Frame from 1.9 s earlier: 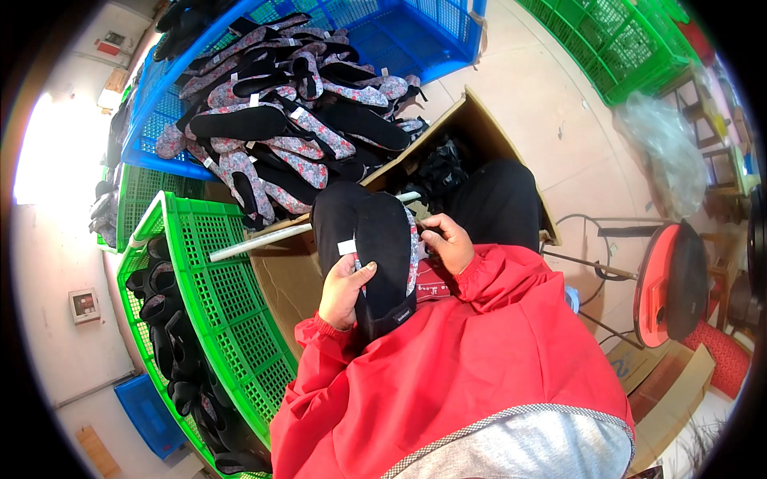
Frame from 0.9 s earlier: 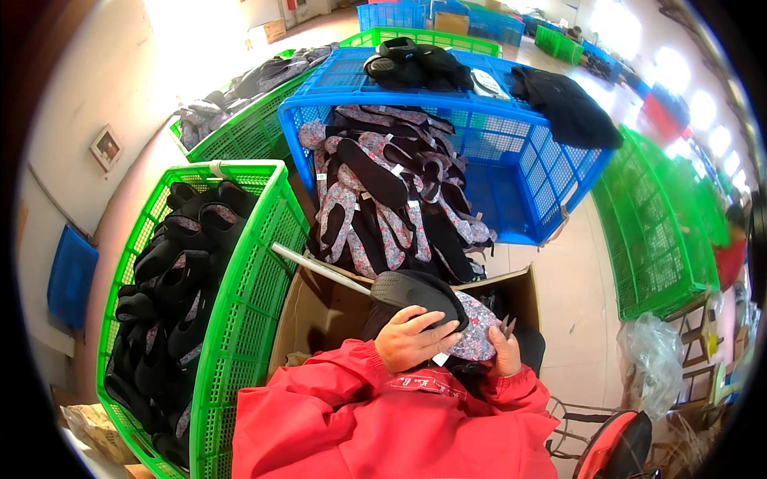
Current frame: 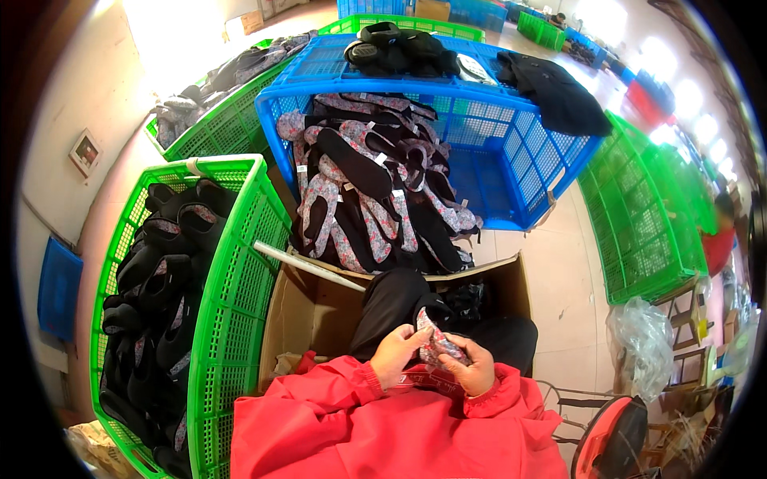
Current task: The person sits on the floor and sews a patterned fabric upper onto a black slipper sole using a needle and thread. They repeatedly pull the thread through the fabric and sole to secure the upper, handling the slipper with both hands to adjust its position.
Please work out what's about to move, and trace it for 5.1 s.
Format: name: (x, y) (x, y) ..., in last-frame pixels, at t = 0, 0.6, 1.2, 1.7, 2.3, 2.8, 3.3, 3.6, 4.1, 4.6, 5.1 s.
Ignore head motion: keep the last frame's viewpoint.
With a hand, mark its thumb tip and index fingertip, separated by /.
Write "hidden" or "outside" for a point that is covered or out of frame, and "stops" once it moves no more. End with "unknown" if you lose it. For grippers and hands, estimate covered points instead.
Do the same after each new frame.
black slipper with floral lining: (436, 344) (413, 345) (410, 326) (406, 313) (402, 310) (404, 308) (396, 312) (402, 306) (405, 305) (402, 298) (404, 298)
small thread snips: hidden hidden hidden (431, 287) (431, 289) (429, 301) (427, 313) (432, 308) (435, 309) (424, 319) (415, 313)
left hand: (427, 329)/(428, 336) (407, 326)/(399, 326) (401, 315)/(394, 315) (398, 319)/(392, 318) (401, 328)/(390, 326) (389, 326)/(383, 325) (380, 315)/(379, 302) (399, 325)/(397, 307) (402, 329)/(401, 307) (387, 290)/(382, 286) (373, 282)/(372, 275)
right hand: (443, 358)/(447, 337) (416, 349)/(417, 336) (408, 320)/(410, 317) (409, 294)/(408, 296) (409, 293)/(409, 294) (413, 297)/(410, 299) (409, 313)/(409, 309) (413, 315)/(414, 305) (431, 318)/(432, 303) (430, 327)/(422, 306) (417, 324)/(410, 306)

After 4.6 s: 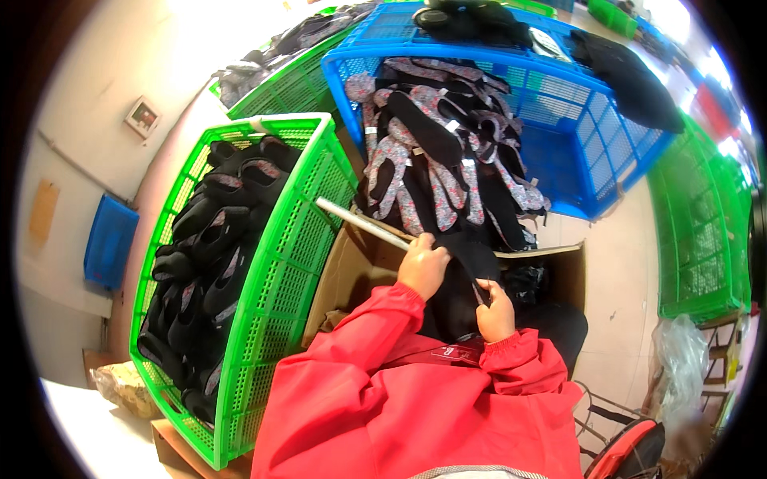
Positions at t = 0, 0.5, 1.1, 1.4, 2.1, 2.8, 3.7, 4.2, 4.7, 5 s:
black slipper with floral lining: (463, 269) (465, 270) (450, 281) (441, 297) (444, 300) (456, 304) (485, 299) (491, 309) (479, 309) (467, 299)
small thread snips: (482, 295) (474, 287) (499, 306) (491, 319) (489, 320) (530, 328) hidden hidden (538, 330) (524, 334)
left hand: (449, 259)/(445, 254) (436, 250)/(436, 243) (401, 247)/(401, 236) (404, 245)/(427, 228) (427, 249)/(424, 230) (424, 249)/(421, 243) (481, 268)/(471, 248) (479, 270)/(469, 251) (456, 261)/(454, 248) (441, 261)/(462, 259)
right hand: (486, 303)/(481, 281) (474, 299)/(470, 279) (481, 312)/(480, 294) (476, 328)/(469, 310) (485, 330)/(483, 309) (516, 313)/(514, 307) (523, 308)/(518, 303) (527, 312)/(523, 307) (527, 318)/(524, 312) (512, 322)/(509, 316)

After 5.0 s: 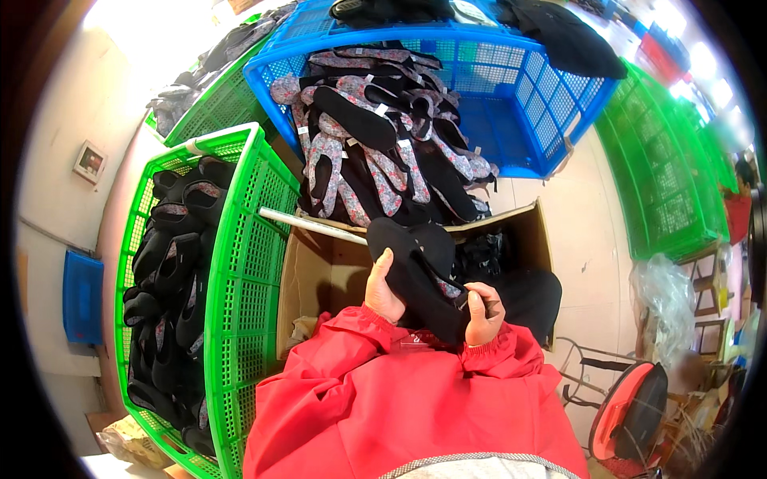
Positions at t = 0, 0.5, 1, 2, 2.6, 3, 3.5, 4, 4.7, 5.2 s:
black slipper with floral lining: (419, 280) (375, 278) (421, 297) (410, 297) (419, 294) (445, 291) (445, 271) (133, 190) (135, 234) (135, 234)
small thread snips: (488, 304) (488, 277) (500, 282) (478, 285) (493, 288) hidden hidden hidden hidden hidden
left hand: (384, 248)/(406, 241) (379, 229)/(403, 233) (411, 270)/(415, 262) (449, 302)/(455, 297) (361, 257)/(369, 253) (375, 257)/(389, 260) (376, 260)/(386, 273) (169, 259)/(175, 227) (357, 240)/(362, 230) (373, 214)/(359, 219)
right hand: (472, 294)/(467, 289) (471, 275)/(462, 266) (478, 275)/(472, 269) (465, 277)/(459, 287) (484, 280)/(468, 285) (492, 278)/(474, 279) (502, 271)/(486, 271) (496, 270)/(488, 270) (489, 277)/(483, 276) (486, 281)/(484, 280)

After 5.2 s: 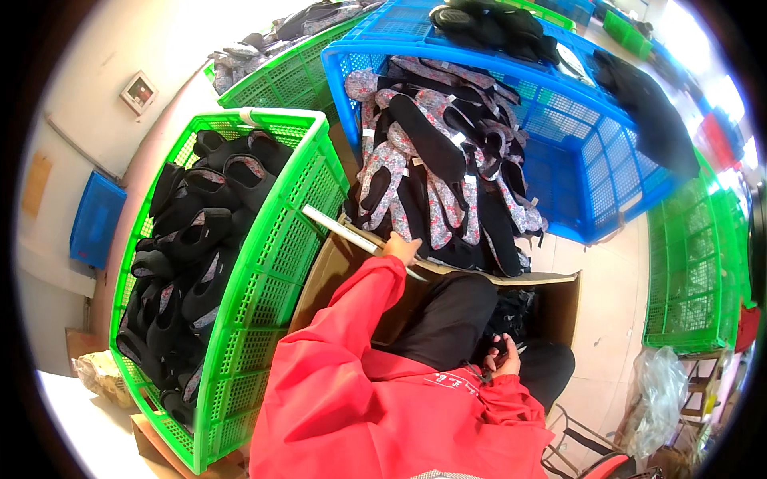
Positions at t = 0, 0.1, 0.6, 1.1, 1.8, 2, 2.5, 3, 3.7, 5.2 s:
floral slipper with black sole: (399, 218) (397, 216) (421, 241) (450, 324) (437, 363) (441, 361) (443, 365) (441, 364) (445, 356) (437, 369)
small thread snips: hidden hidden (512, 346) (499, 351) (476, 361) (479, 359) (481, 356) (485, 355) (493, 353) (474, 350)
left hand: (416, 241)/(400, 241) (412, 234)/(399, 238) (415, 227)/(416, 226) (430, 317)/(436, 321) (456, 334)/(456, 334) (464, 325)/(467, 325) (446, 350)/(456, 345) (448, 361)/(453, 352) (458, 363)/(457, 351) (471, 343)/(471, 347)
right hand: (507, 339)/(505, 337) (506, 338)/(504, 336) (503, 338)/(500, 334) (464, 329)/(472, 306) (460, 358)/(458, 356) (462, 359)/(462, 357) (459, 355)/(464, 347) (464, 353)/(469, 349) (471, 352)/(470, 351) (475, 359)/(475, 359)

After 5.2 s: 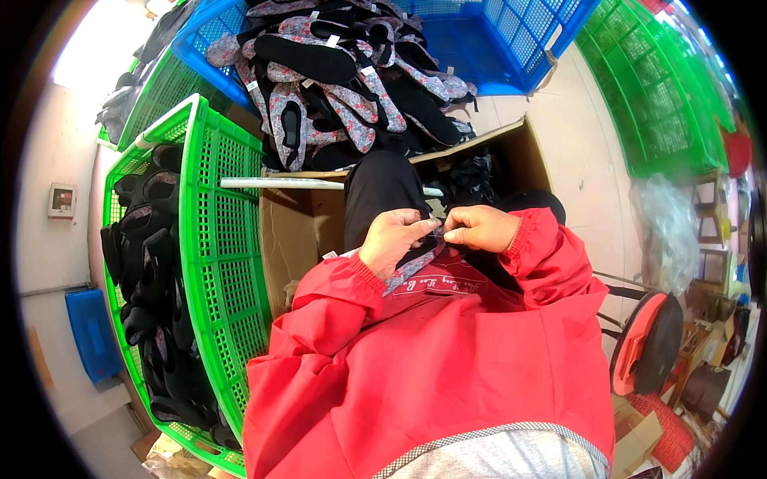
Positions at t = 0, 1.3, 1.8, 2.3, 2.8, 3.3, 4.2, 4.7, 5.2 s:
floral slipper with black sole: (401, 263) (403, 266) (404, 266) (404, 265) (403, 258) (353, 261) (342, 259) (355, 260) (356, 262)
small thread snips: (441, 230) (440, 234) (443, 235) (442, 235) (449, 242) (450, 242) (430, 233) (443, 242) (425, 244)
left hand: (433, 222)/(436, 228) (440, 221)/(438, 232) (440, 223)/(438, 233) (440, 221)/(437, 233) (425, 202)/(425, 191) (419, 246)/(416, 242) (412, 221)/(408, 225) (412, 246)/(408, 245) (411, 243)/(408, 242)

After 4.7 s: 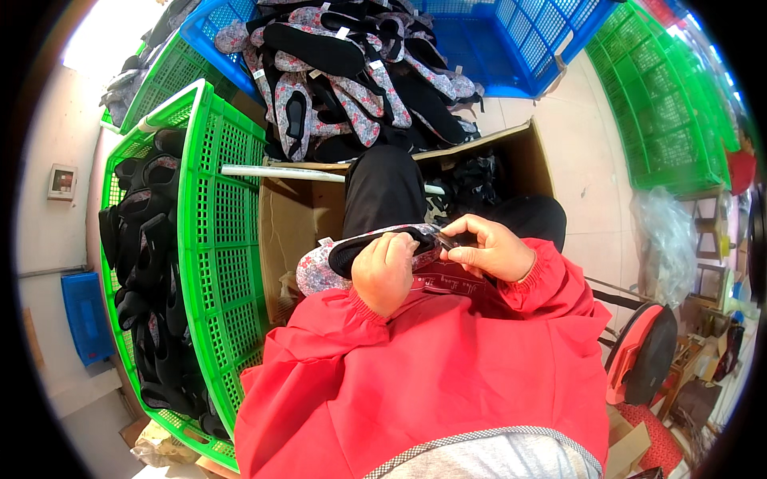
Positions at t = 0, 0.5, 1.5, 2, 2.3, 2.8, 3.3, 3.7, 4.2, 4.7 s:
floral slipper with black sole: (354, 254) (353, 256) (354, 257) (356, 254) (406, 254) (407, 264) (416, 249) (415, 250) (416, 249) (420, 244)
small thread snips: (443, 241) (425, 241) (426, 238) (426, 238) (447, 242) (447, 247) (439, 245) (430, 238) (428, 238) (441, 240)
left hand: (412, 242)/(407, 241) (410, 240)/(408, 239) (416, 239)/(411, 239) (416, 242)/(413, 239) (414, 204)/(418, 198) (425, 241)/(440, 229) (417, 227)/(423, 219) stops
right hand: (450, 249)/(445, 240) (437, 245)/(442, 248) (435, 243)/(441, 245) (437, 246)/(441, 244) (456, 247)/(443, 236) (454, 250)/(443, 238) (436, 255)/(440, 237) (429, 253)/(436, 236) (429, 251)/(431, 240) (443, 241)/(441, 233)

